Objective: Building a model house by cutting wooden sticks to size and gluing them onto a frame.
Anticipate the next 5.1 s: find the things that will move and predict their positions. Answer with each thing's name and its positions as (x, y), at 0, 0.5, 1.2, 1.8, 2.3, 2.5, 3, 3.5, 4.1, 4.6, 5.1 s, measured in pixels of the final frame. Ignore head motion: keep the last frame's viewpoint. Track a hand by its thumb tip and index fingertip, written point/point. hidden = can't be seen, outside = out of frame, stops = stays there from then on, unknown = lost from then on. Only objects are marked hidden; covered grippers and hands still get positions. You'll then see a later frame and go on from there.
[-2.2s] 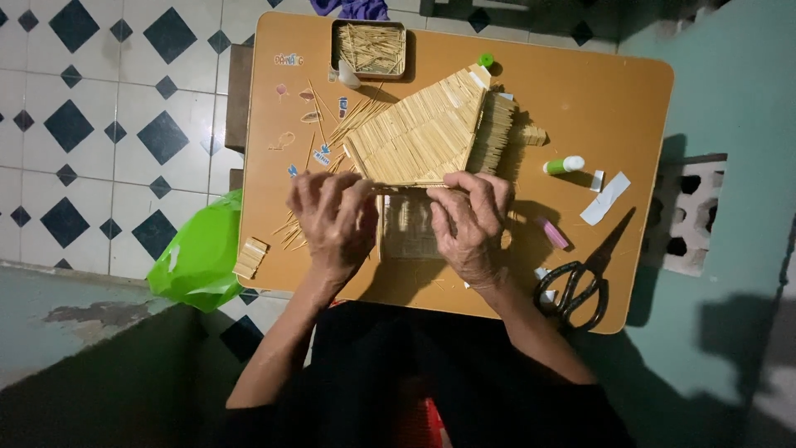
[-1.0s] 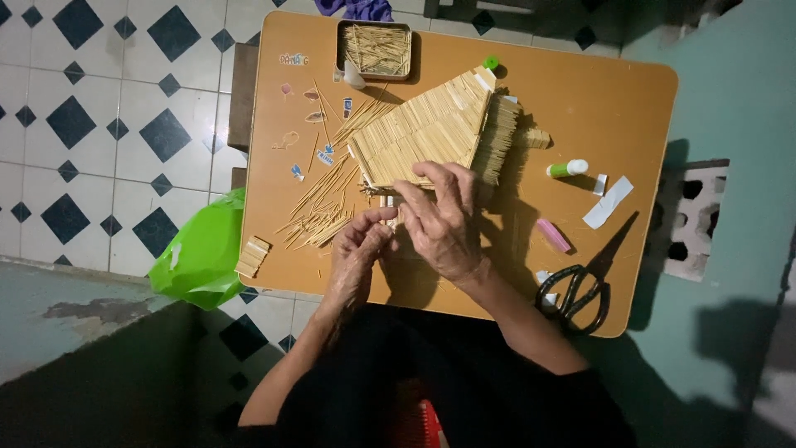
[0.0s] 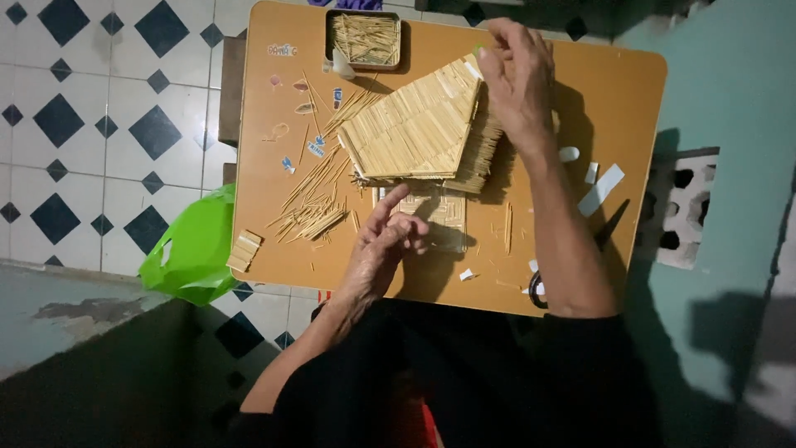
left hand: (407, 224)/(409, 187) (391, 206)/(398, 183) (382, 182)/(383, 191) (379, 180)/(381, 190) (379, 185)/(380, 195) (377, 186)/(379, 195) (378, 185)/(376, 200) (393, 200)/(390, 202) (420, 266)/(424, 263) stops
right hand: (485, 55)/(488, 26) (465, 56)/(464, 53) (468, 53)/(463, 46) (472, 52)/(468, 39) (468, 64)/(463, 54) (467, 65)/(463, 57) (469, 62)/(464, 55) (505, 122)/(502, 114) (494, 179)/(498, 161) stops

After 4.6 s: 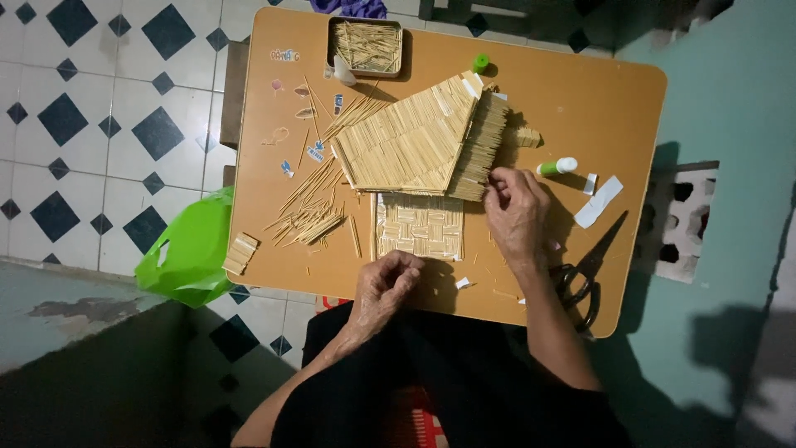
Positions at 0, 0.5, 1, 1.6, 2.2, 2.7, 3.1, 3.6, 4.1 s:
left hand: (422, 275)/(426, 271) (420, 274)/(424, 271) (422, 273)/(426, 270) (430, 262)/(436, 241) (450, 229)/(457, 202) (444, 224)/(457, 197) (445, 226)/(458, 199) (446, 224)/(459, 196) (445, 228)/(457, 203)

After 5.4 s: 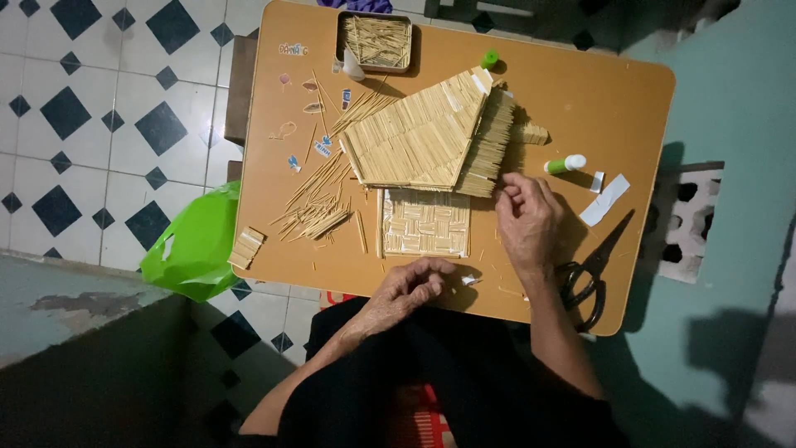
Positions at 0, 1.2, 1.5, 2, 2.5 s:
left hand: (441, 287)/(456, 271) (419, 286)/(449, 267) (426, 279)/(447, 264) (429, 276)/(446, 255) (427, 232)/(432, 198)
right hand: (503, 195)/(504, 178) (499, 196)/(499, 179) (501, 196)/(501, 178) (504, 196)/(508, 174) (494, 218)/(510, 195)

